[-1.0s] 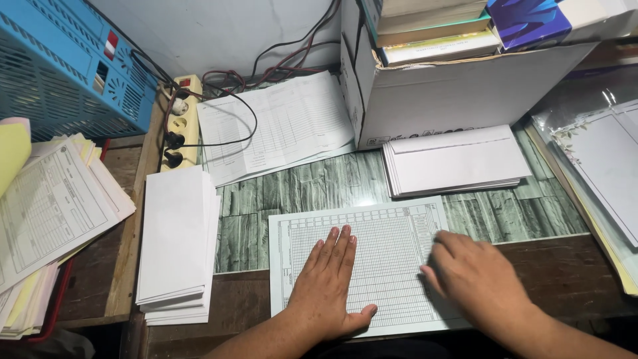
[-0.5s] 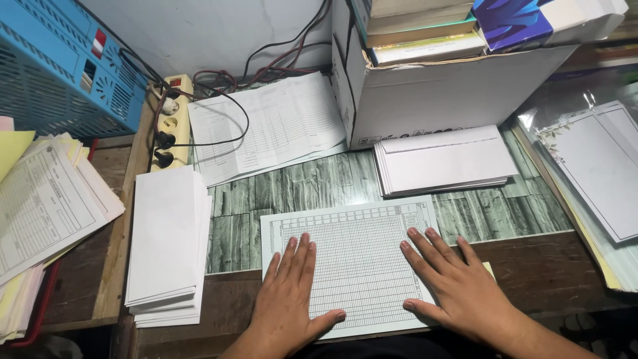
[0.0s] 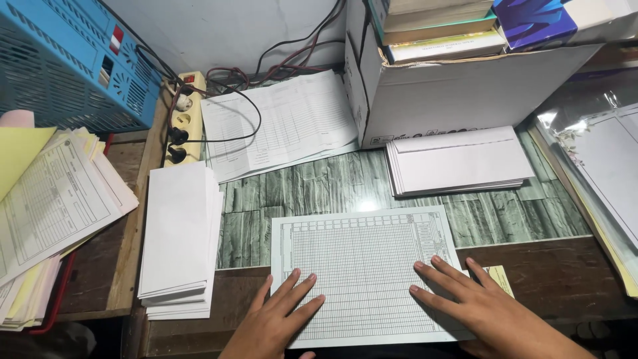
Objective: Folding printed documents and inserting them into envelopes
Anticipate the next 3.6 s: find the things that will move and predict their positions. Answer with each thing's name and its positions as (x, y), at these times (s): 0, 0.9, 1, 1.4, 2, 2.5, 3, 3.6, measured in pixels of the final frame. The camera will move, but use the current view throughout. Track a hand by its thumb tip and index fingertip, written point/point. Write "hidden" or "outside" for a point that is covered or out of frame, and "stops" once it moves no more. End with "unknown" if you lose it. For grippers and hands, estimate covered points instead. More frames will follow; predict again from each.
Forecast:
pale green printed grid sheet: (366, 277) (269, 143) (250, 140) (276, 174) (280, 179) (272, 140) (273, 127) (274, 126)
left hand: (321, 356)/(323, 297) (143, 175)/(158, 158) (151, 188)/(161, 173) (229, 225)/(235, 198) (243, 239)/(246, 204) (237, 192)/(232, 175) (282, 184)/(270, 163) (305, 199)/(290, 169)
right hand: (466, 356)/(412, 288) (390, 102)/(358, 94) (377, 99)/(353, 100) (367, 173)/(345, 170) (369, 185)/(350, 176) (341, 162)/(336, 160) (333, 167)/(321, 144) (351, 198)/(335, 169)

